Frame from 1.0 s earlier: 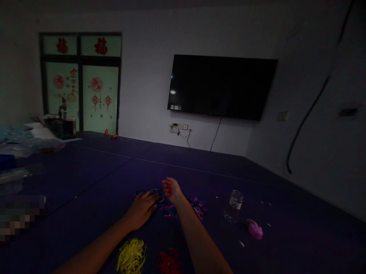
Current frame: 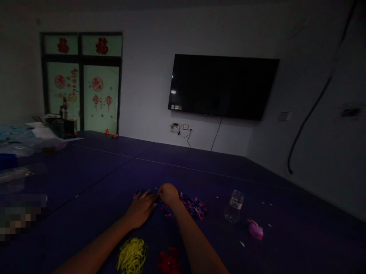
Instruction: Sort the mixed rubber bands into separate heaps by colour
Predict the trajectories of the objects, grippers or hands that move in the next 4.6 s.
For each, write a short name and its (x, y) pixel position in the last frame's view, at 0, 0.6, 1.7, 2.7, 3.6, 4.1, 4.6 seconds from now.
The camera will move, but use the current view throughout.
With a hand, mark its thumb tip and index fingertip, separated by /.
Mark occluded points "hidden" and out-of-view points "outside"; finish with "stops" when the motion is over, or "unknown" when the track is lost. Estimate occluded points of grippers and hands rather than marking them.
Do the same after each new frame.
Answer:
left hand: (156, 205)/(161, 198) (154, 202)/(157, 204) (158, 208)/(164, 202) (157, 205)/(161, 203) stops
right hand: (160, 194)/(157, 197) (156, 189)/(158, 192) (165, 178)/(169, 185) (163, 184)/(161, 185) (164, 196)/(163, 196) (165, 197)/(161, 198) (161, 199)/(158, 199)

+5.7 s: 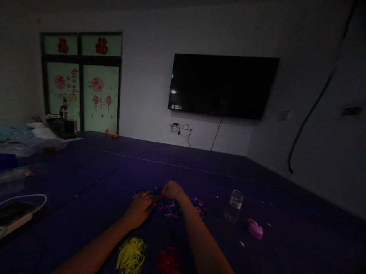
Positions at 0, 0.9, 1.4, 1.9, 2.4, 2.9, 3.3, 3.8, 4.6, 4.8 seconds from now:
small bunch of red rubber bands: hidden hidden hidden hidden (160, 190) (167, 217) (169, 252) hidden hidden hidden
left hand: (154, 205)/(162, 201) (155, 205)/(159, 206) (155, 206)/(159, 206) (154, 203)/(160, 201) (154, 201)/(161, 194) (142, 192)/(148, 190) (135, 191)/(140, 186) (136, 189)/(139, 185) (136, 188)/(139, 185) (138, 187)/(141, 185)
right hand: (165, 196)/(161, 196) (167, 186)/(166, 187) (165, 191)/(164, 191) (165, 191)/(162, 191) (159, 191)/(159, 197) (170, 219)/(166, 224) (172, 257)/(167, 256) (182, 236)/(171, 237) outside/(149, 256) outside/(146, 267)

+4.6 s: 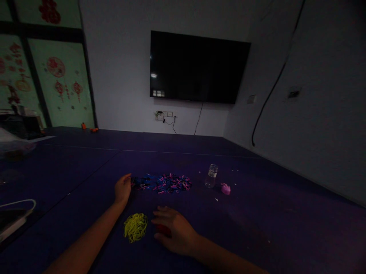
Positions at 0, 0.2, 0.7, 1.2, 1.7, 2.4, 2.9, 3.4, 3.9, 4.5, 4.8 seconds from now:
left hand: (130, 178)/(132, 174) (131, 176)/(133, 174) (122, 174)/(125, 173) (143, 184)/(146, 183) (145, 187)/(148, 188) stops
right hand: (155, 241)/(149, 224) (156, 237)/(149, 232) (155, 239)/(149, 225) (187, 186)/(181, 184) (186, 196)/(178, 194) (185, 191)/(178, 187) (182, 192)/(176, 189) (182, 190)/(176, 185) (181, 192)/(175, 192) (181, 193)/(175, 194) (183, 188)/(178, 191)

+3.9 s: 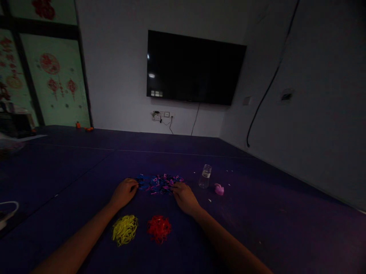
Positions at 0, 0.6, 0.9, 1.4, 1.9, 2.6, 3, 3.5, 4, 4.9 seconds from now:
blue rubber band: hidden hidden (174, 186) (183, 217) (187, 227) (185, 237) hidden hidden hidden hidden
left hand: (137, 186)/(140, 189) (137, 186)/(140, 188) (137, 186)/(140, 188) (137, 186)/(140, 188) (138, 186)/(140, 188) (143, 189)/(145, 188) (148, 196)/(155, 193) (148, 196)/(155, 194) (147, 194)/(153, 192) (147, 193)/(153, 192)
right hand: (175, 193)/(169, 193) (174, 193)/(169, 195) (176, 189)/(171, 192) (182, 213)/(181, 219) (191, 223)/(188, 231) (185, 242)/(187, 234) (171, 194)/(166, 196) (172, 196)/(166, 194) (172, 197)/(167, 195) (170, 200)/(163, 198)

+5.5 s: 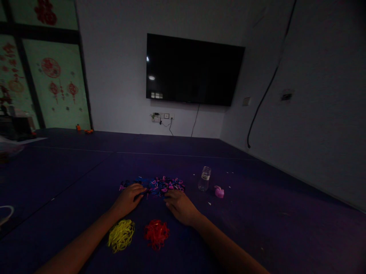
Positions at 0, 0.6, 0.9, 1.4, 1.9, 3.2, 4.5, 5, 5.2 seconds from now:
small bunch of blue rubber bands: hidden hidden hidden hidden hidden hidden (173, 186) (181, 229) (184, 230)
left hand: (142, 194)/(149, 191) (140, 191)/(144, 192) (140, 189)/(144, 189) (178, 238)/(182, 243) (171, 218)/(175, 217) (142, 189)/(148, 187) (150, 172)/(151, 172) (137, 188)/(137, 187) (136, 188)/(138, 190)
right hand: (167, 205)/(162, 205) (166, 206)/(163, 206) (168, 202)/(166, 207) (181, 220)/(186, 238) (181, 245)/(174, 216) (177, 175)/(173, 180) (169, 178)/(165, 188) (179, 232)/(178, 235) (179, 223)/(178, 232)

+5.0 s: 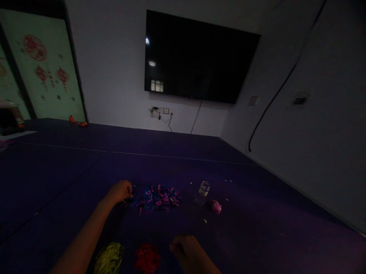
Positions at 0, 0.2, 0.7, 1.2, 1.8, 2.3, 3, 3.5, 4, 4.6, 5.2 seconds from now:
small bunch of blue rubber bands: (173, 252) (176, 261) (176, 261) hidden hidden hidden hidden hidden hidden hidden hidden
small bunch of blue rubber bands: hidden hidden hidden hidden (135, 185) (158, 190) (168, 231) hidden hidden hidden hidden
left hand: (130, 196)/(130, 196) (129, 195)/(131, 198) (127, 193)/(129, 195) (132, 197)/(136, 197) (133, 187)/(135, 191) (155, 188)/(157, 191) (125, 192)/(130, 193) (127, 190)/(132, 191) (129, 190)/(137, 191) (129, 191)/(137, 190) (124, 187)/(129, 187)
right hand: (172, 249)/(171, 252) (171, 244)/(170, 254) (172, 188)/(171, 200) (182, 190)/(180, 200) (180, 192)/(182, 204) (164, 180)/(157, 185) (164, 219)/(165, 235) (169, 227)/(168, 238) (172, 193)/(175, 206) (181, 191)/(182, 203) (184, 191)/(185, 203)

